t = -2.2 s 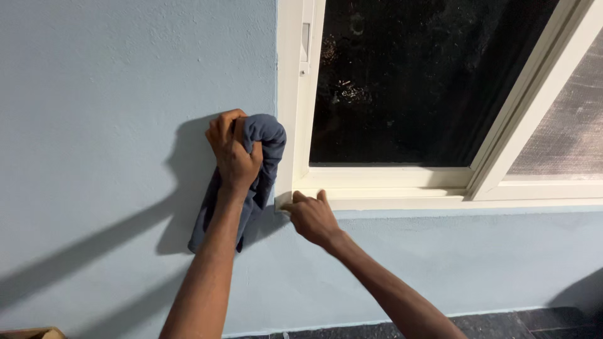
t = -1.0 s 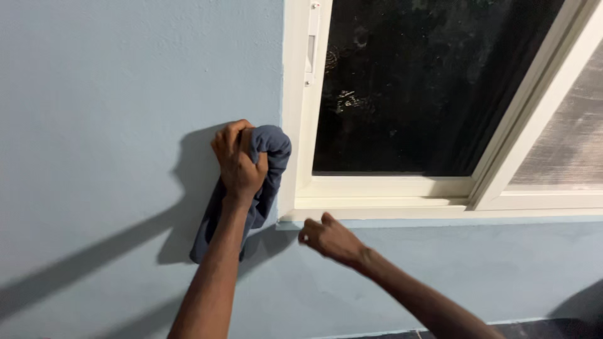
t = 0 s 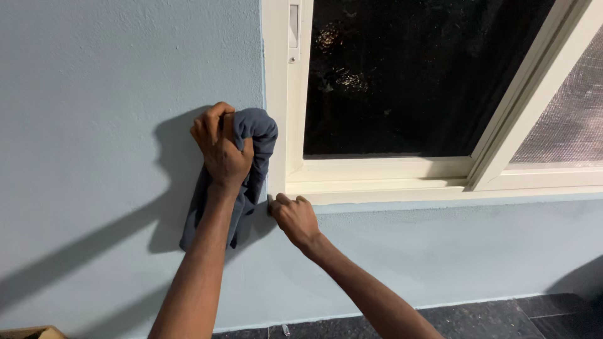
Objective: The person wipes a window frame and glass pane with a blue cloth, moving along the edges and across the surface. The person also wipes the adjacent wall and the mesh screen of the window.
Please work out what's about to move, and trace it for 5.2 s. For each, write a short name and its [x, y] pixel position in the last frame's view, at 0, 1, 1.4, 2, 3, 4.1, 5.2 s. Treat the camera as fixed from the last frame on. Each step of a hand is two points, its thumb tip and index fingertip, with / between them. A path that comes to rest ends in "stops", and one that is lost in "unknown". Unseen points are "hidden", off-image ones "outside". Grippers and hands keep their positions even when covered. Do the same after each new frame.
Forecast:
blue cloth: [243, 173] [240, 179] [276, 198] [282, 235] [270, 244] [258, 237] [262, 238]
left hand: [244, 122]/[238, 119] [241, 126]/[236, 119] [269, 158]/[263, 155] [304, 229]/[313, 203] [321, 233]/[314, 215] [252, 235]/[251, 215] [253, 234]/[251, 209]
right hand: [282, 210]/[281, 210] [309, 266]/[312, 253] [285, 240]/[301, 204] [335, 224]/[341, 200] [299, 236]/[298, 217] [250, 189]/[247, 173] [246, 193]/[245, 166]

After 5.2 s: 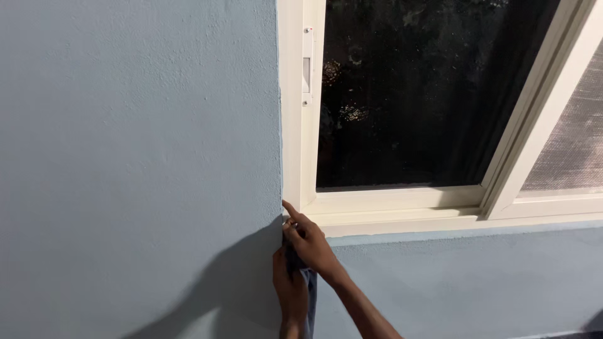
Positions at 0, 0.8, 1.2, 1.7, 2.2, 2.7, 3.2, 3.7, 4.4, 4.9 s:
blue cloth: [301, 271] [302, 268] [304, 264] [302, 190] [310, 154] [344, 60] outside [309, 71] [278, 159] [301, 114]
left hand: [293, 268]/[289, 244] [291, 268]/[290, 248] [292, 272]/[288, 249] [292, 164]/[280, 145] [313, 103]/[308, 68] outside outside [328, 1]/outside [303, 157]/[288, 133] [316, 103]/[307, 81]
right hand: [287, 228]/[284, 202] [291, 140]/[289, 105] [306, 172]/[299, 164] [315, 159]/[307, 159] outside outside outside outside [277, 125]/[279, 109] [310, 56]/[304, 48]

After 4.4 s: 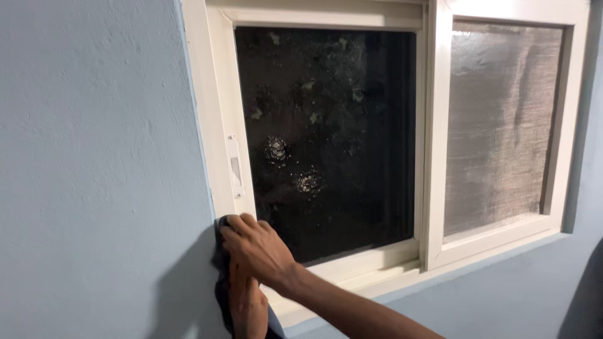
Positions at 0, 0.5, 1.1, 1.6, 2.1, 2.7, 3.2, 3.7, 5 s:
blue cloth: [231, 282] [251, 231] [251, 184] [243, 141] [255, 170] [229, 272] [259, 336] [261, 324] [268, 328]
left hand: [258, 273]/[239, 250] [264, 217]/[252, 198] [267, 147]/[252, 128] [255, 89]/[250, 71] [258, 117]/[252, 104] [255, 282]/[233, 267] outside/[231, 330] [277, 325]/[266, 315] [280, 327]/[276, 309]
right hand: [226, 246]/[228, 229] [251, 178]/[246, 172] [238, 128]/[239, 115] [223, 80]/[225, 64] [227, 102]/[228, 94] [226, 244]/[232, 228] [237, 324]/[237, 321] [284, 308]/[279, 304] [295, 321]/[289, 314]

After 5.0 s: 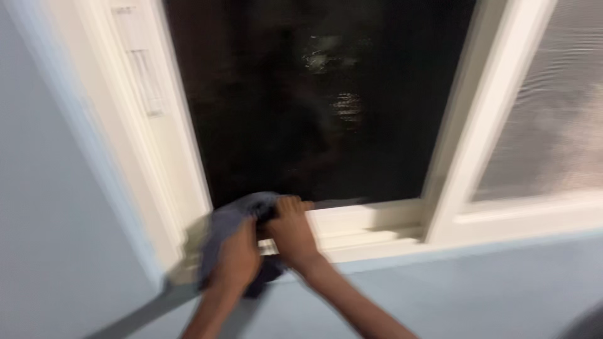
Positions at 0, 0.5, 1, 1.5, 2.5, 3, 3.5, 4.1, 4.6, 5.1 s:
blue cloth: [236, 235] [277, 225] [369, 218] [334, 220] [493, 132] outside [480, 64] [474, 96] outside [522, 78]
left hand: [251, 236]/[251, 218] [288, 233]/[286, 231] [384, 227]/[387, 212] [358, 218]/[360, 207] [517, 70]/[528, 46] outside outside [511, 9]/outside outside outside
right hand: [262, 237]/[257, 228] [314, 224]/[315, 223] [402, 189]/[419, 167] [358, 213]/[360, 195] [530, 58]/[553, 18] unknown

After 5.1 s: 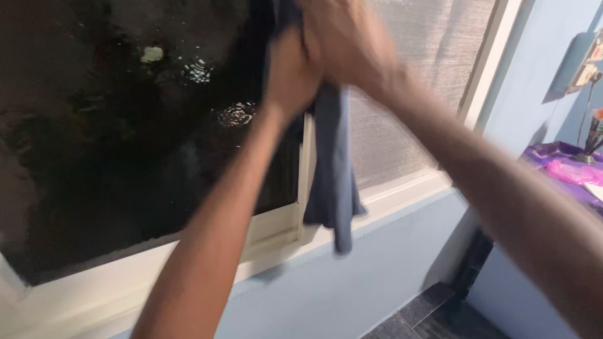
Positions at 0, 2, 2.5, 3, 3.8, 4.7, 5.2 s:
blue cloth: [328, 122] [311, 14] [304, 74] [296, 136] [279, 272] [90, 292] [127, 212]
left hand: [319, 40]/[310, 40] outside unknown
right hand: [315, 50]/[306, 19] outside unknown

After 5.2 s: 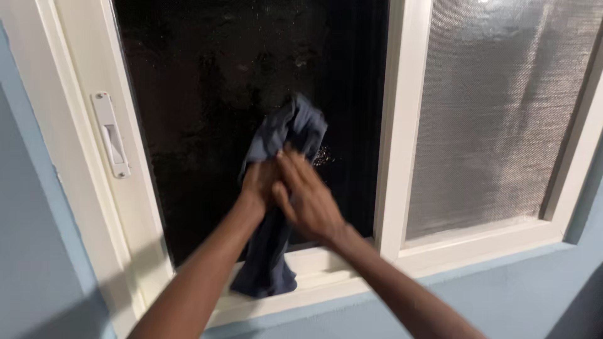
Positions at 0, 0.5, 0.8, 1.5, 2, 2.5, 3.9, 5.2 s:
blue cloth: [278, 188] [305, 97] [300, 151] [290, 177] [303, 131] [302, 99] [325, 100] [319, 116]
left hand: [287, 171]/[288, 151] [313, 50]/[307, 34] [300, 106]/[297, 78] [283, 192]/[291, 163] [291, 168]/[299, 145] [299, 136]/[305, 111] [306, 135]/[309, 113] [300, 129]/[302, 105]
right hand: [276, 185]/[280, 151] [285, 19]/outside [301, 85]/[304, 63] [312, 103]/[313, 73] [315, 12]/[320, 4] outside outside [290, 16]/outside

